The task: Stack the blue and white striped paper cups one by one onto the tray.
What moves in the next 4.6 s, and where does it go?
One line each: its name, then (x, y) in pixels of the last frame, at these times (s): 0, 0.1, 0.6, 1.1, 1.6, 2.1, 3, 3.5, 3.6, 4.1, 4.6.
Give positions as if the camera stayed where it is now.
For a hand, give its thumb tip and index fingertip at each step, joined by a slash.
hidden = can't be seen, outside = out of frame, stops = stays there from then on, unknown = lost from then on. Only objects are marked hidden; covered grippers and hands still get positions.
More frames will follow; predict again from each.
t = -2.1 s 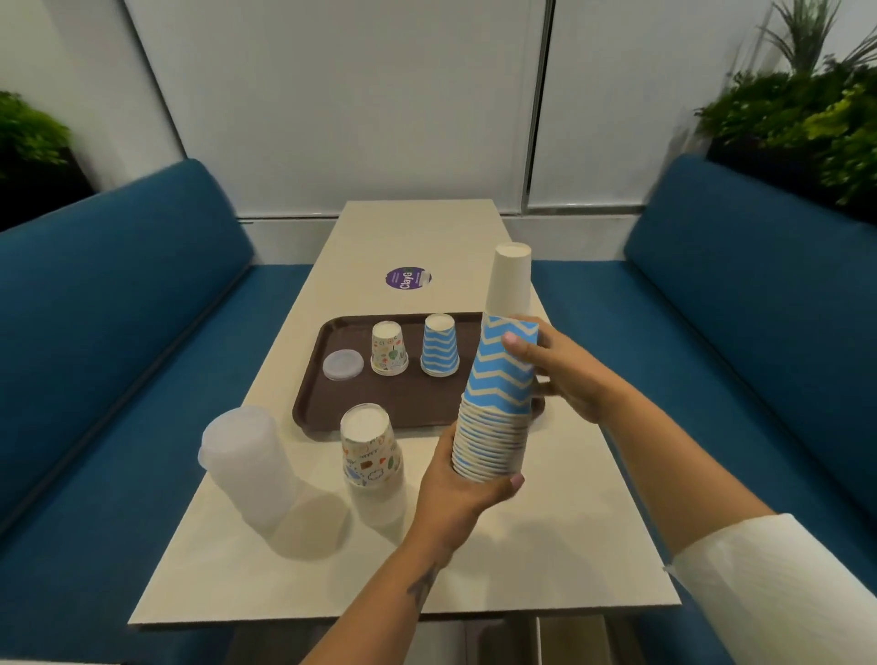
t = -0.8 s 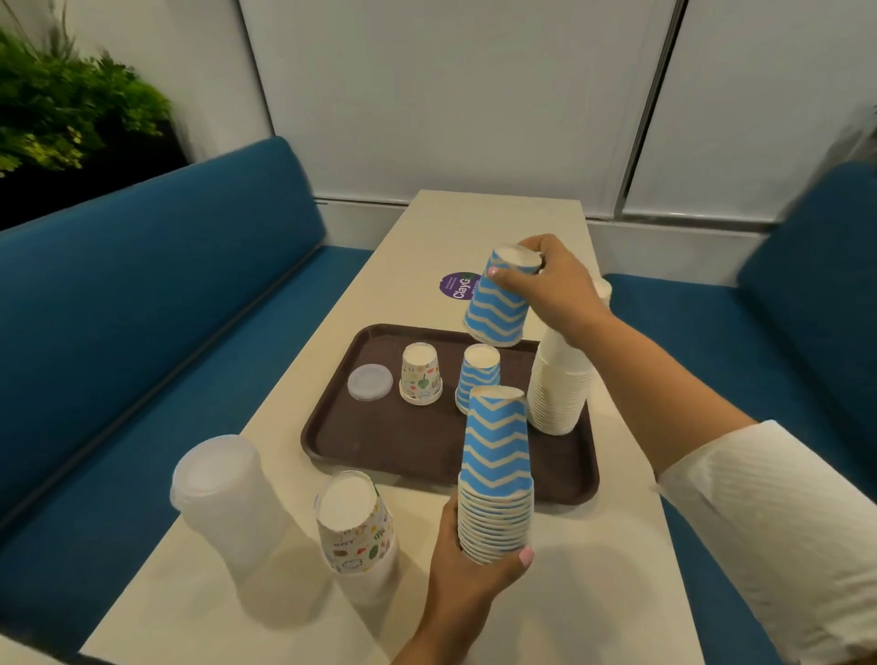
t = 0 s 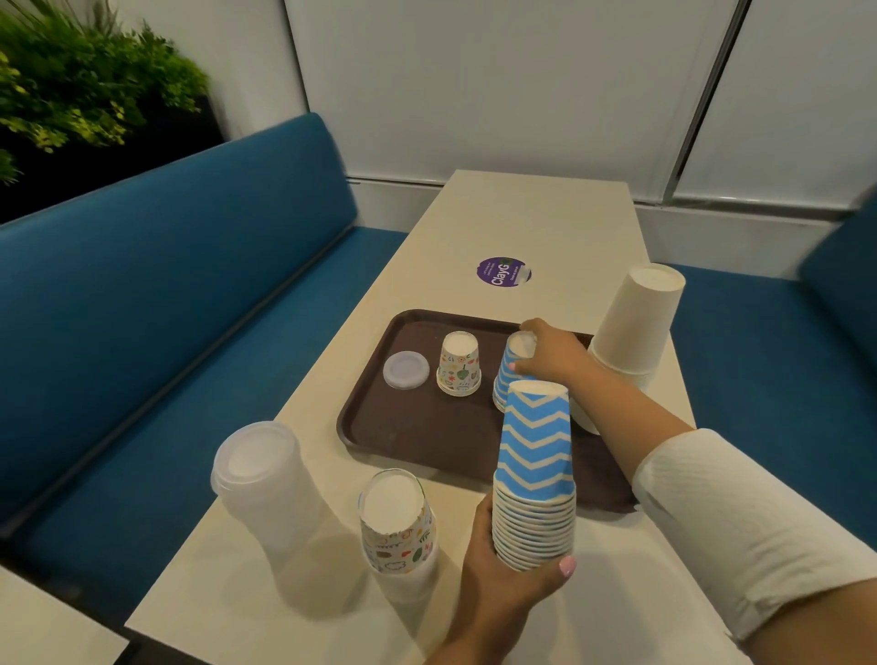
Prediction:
stack of blue zigzag paper cups: (534, 480) (532, 480) (540, 459) (540, 480) (534, 465) (526, 473) (523, 469) (535, 436) (541, 438) (532, 454) (523, 465)
blue zigzag paper cup: (536, 441) (533, 439) (539, 403) (545, 368) (540, 319) (538, 302) (524, 358) hidden hidden hidden hidden
blue zigzag paper cup: hidden hidden hidden hidden (534, 426) (526, 436) (523, 436) (534, 395) (543, 394) (540, 319) (532, 321)
left hand: (578, 570)/(522, 490) (576, 570)/(522, 490) (592, 526)/(539, 467) (590, 542)/(540, 475) (582, 544)/(530, 475) (576, 556)/(521, 487) (569, 550)/(515, 482) (583, 503)/(531, 448) (591, 500)/(536, 445) (578, 526)/(529, 468) (568, 537)/(523, 479)
right hand: (510, 364)/(524, 326) (509, 373)/(524, 331) (512, 349)/(516, 352) (528, 310)/(532, 313) (537, 260)/(539, 271) (521, 263)/(550, 237) (520, 357)/(520, 324) (514, 313)/(513, 327) (516, 340)/(523, 335) (540, 260)/(543, 255) (515, 289)/(527, 263)

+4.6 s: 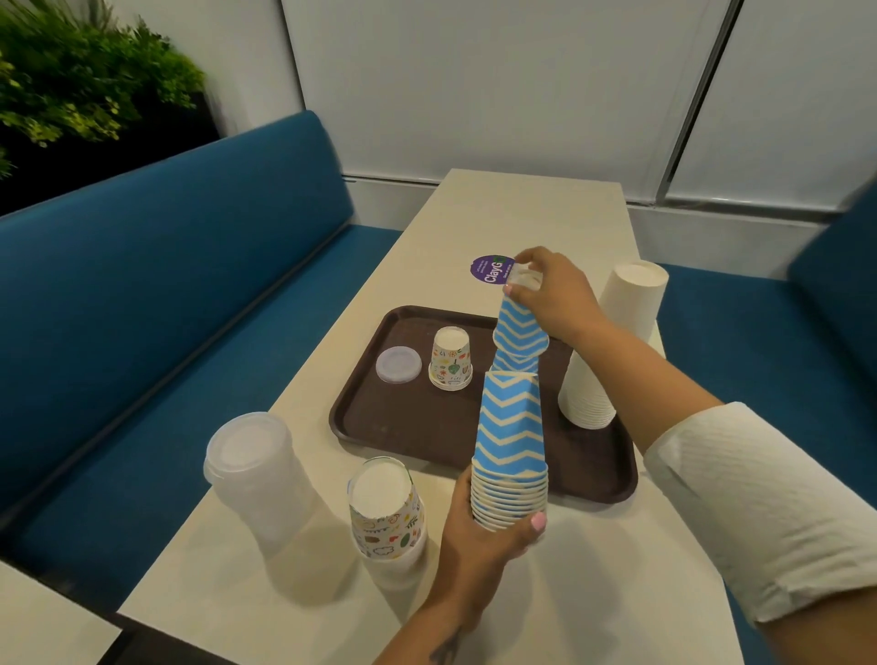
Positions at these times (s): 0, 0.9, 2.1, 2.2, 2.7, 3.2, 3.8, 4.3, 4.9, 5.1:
stack of blue zigzag paper cups: (510, 455) (516, 435) (502, 456) (502, 455) (502, 453) (528, 437) (531, 466) (526, 457) (521, 453) (517, 451)
blue zigzag paper cup: (510, 422) (515, 398) (520, 300) (517, 308) (512, 348) hidden hidden hidden hidden hidden
blue zigzag paper cup: hidden hidden (501, 427) (501, 424) (502, 425) (527, 400) (532, 384) (526, 314) (522, 294) (516, 319)
left hand: (551, 523)/(510, 469) (560, 502)/(515, 448) (544, 516)/(505, 469) (543, 516)/(508, 469) (542, 515)/(503, 463) (576, 499)/(529, 446) (577, 503)/(531, 446) (571, 518)/(528, 465) (559, 510)/(521, 462) (555, 508)/(520, 462)
right hand: (504, 284)/(517, 259) (492, 335)/(495, 335) (506, 275)/(521, 241) (503, 287)/(516, 253) (501, 345)/(511, 307) (491, 329)/(497, 333) (495, 336)/(508, 328) (505, 254)/(522, 256) (494, 273)/(521, 241) (487, 306)/(511, 273)

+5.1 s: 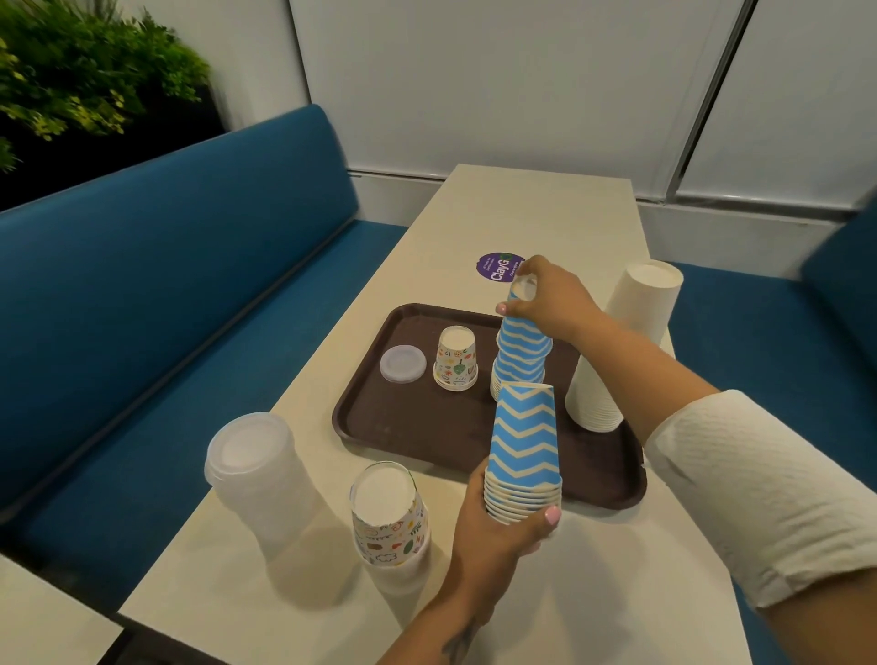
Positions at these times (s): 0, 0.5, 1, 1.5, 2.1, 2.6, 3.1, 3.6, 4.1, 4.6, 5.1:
stack of blue zigzag paper cups: (523, 455) (524, 448) (549, 443) (544, 466) (523, 451) (529, 449) (529, 446) (539, 425) (563, 459) (540, 455) (525, 457)
blue zigzag paper cup: (523, 319) (521, 347) (520, 344) hidden hidden hidden hidden hidden hidden hidden hidden
blue zigzag paper cup: (523, 433) (525, 426) (554, 405) (549, 366) (531, 298) (524, 293) (526, 324) (528, 343) (528, 343) (528, 343) hidden
blue zigzag paper cup: hidden hidden hidden (543, 450) (523, 431) (529, 432) (528, 427) (537, 404) (563, 365) (537, 273) (519, 340)
left hand: (563, 516)/(526, 466) (566, 508)/(527, 457) (598, 494)/(532, 430) (591, 511)/(543, 457) (568, 498)/(528, 459) (573, 498)/(533, 458) (573, 494)/(530, 453) (585, 472)/(528, 422) (613, 491)/(561, 434) (585, 517)/(542, 461) (564, 513)/(528, 464)
right hand: (494, 305)/(519, 272) (499, 321)/(524, 285) (516, 347)/(530, 341) (522, 302)/(540, 295) (530, 229)/(556, 217) (505, 252)/(532, 229) (498, 299)/(523, 268) (497, 308)/(513, 304) (528, 305)/(540, 309) (520, 220)/(538, 208) (494, 320)/(509, 288)

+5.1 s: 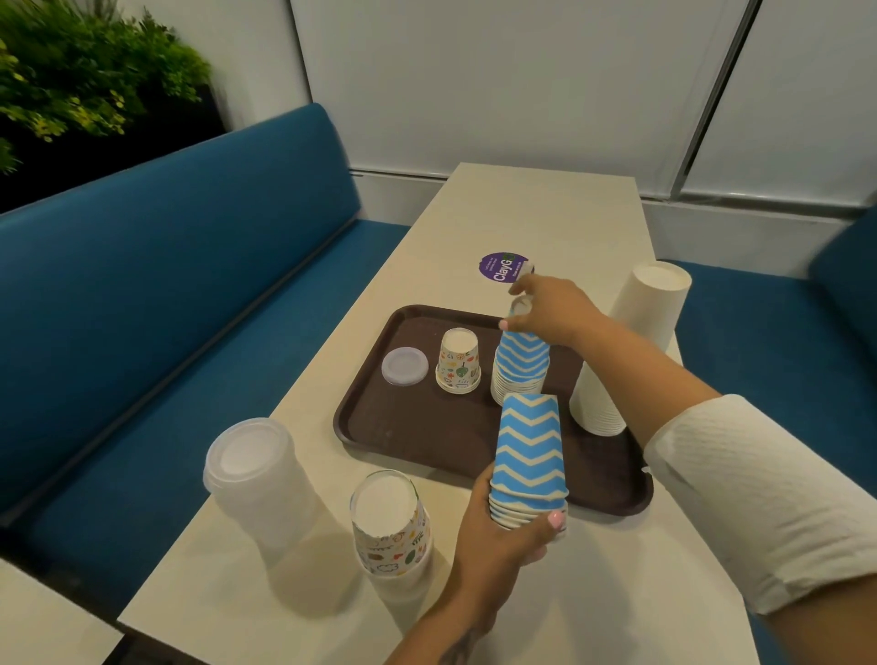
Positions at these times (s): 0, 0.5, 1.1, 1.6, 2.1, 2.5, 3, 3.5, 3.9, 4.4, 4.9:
stack of blue zigzag paper cups: (529, 463) (537, 443) (532, 447) (530, 461) (528, 447) (550, 480) (537, 452) (530, 457) (529, 458) (544, 445) (545, 439)
blue zigzag paper cup: (529, 443) (538, 408) (537, 313) (527, 309) (521, 342) (521, 342) hidden hidden hidden hidden hidden
blue zigzag paper cup: hidden hidden (533, 433) (530, 448) (528, 434) (549, 418) (540, 333) (534, 290) (521, 335) (527, 331) (527, 331)
blue zigzag paper cup: hidden hidden hidden hidden hidden hidden (536, 443) (530, 449) (529, 449) (543, 426) (550, 394)
left hand: (570, 522)/(532, 471) (583, 488)/(539, 437) (582, 502)/(522, 438) (572, 512)/(518, 453) (573, 503)/(500, 436) (601, 496)/(495, 414) (587, 510)/(490, 430) (569, 506)/(485, 441) (570, 509)/(482, 440) (594, 482)/(493, 411) (577, 463)/(528, 436)
right hand: (497, 323)/(512, 290) (490, 355)/(504, 354) (525, 256)/(536, 249) (507, 284)/(523, 250) (498, 291)/(515, 264) (506, 373)/(524, 364) (514, 271)/(539, 272) (507, 257)/(540, 232) (500, 321)/(523, 285) (498, 376)/(522, 357) (526, 332)/(547, 353)

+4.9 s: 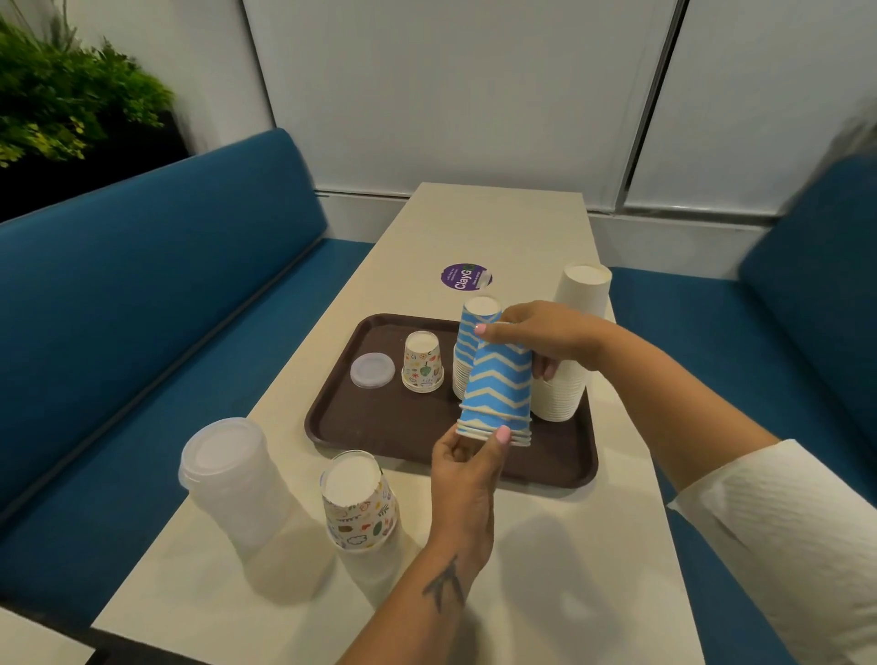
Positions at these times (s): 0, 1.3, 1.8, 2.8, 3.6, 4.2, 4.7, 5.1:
stack of blue zigzag paper cups: (495, 418) (473, 400) (499, 419) hidden hidden hidden hidden hidden
blue zigzag paper cup: (499, 380) (476, 323) (476, 323) hidden hidden hidden hidden hidden
blue zigzag paper cup: hidden (474, 384) (508, 361) (476, 304) hidden hidden hidden hidden
blue zigzag paper cup: hidden hidden (499, 419) (465, 396) (488, 357) (486, 256) (478, 312) (474, 321)
left hand: (518, 432)/(483, 420) (482, 426)/(467, 420) (517, 429)/(505, 413) (467, 429)/(465, 420) (475, 391)/(487, 377) (467, 375)/(482, 382) (464, 397)/(474, 397) (475, 406)/(488, 392)
right hand: (473, 324)/(495, 344) (464, 276)/(484, 266) (479, 302)/(498, 315) (453, 272)/(469, 243) (469, 312)/(476, 310) (478, 224)/(496, 203) (463, 298)/(471, 266) (460, 295)/(471, 246)

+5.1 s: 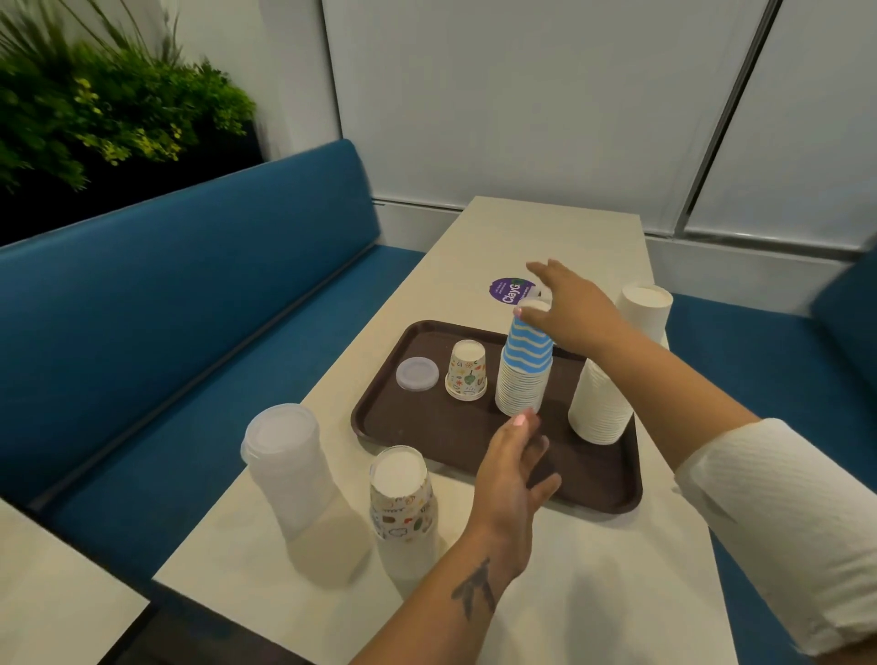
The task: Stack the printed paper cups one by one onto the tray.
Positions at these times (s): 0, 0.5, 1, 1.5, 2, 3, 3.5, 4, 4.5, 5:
stack of colorful printed paper cups: (404, 507) (404, 507) (404, 507) (416, 498) (406, 450) (434, 437) (421, 439) (424, 433) (429, 418) (428, 432)
colorful printed paper cup: hidden hidden (376, 498) (426, 479) (422, 401) (455, 331) (465, 322) (461, 363) hidden hidden
colorful printed paper cup: hidden hidden hidden hidden hidden (442, 395) (426, 405) (428, 399) (436, 380) (440, 345)
left hand: (523, 415)/(537, 404) (435, 382)/(477, 362) (323, 503)/(355, 447) (419, 573)/(411, 493) (415, 522)/(410, 450) (456, 488)/(430, 430) (444, 486)/(421, 437) (443, 478)/(422, 429) (450, 458)/(430, 416) (449, 460)/(430, 419)
right hand: (514, 307)/(528, 260) (492, 363)/(492, 355) (455, 471)/(450, 468) (445, 468)/(435, 481) (432, 408)/(418, 439) (449, 300)/(462, 291) (460, 310)/(462, 277) (463, 362)/(460, 331) (401, 327)/(420, 336) (417, 325)/(437, 320)

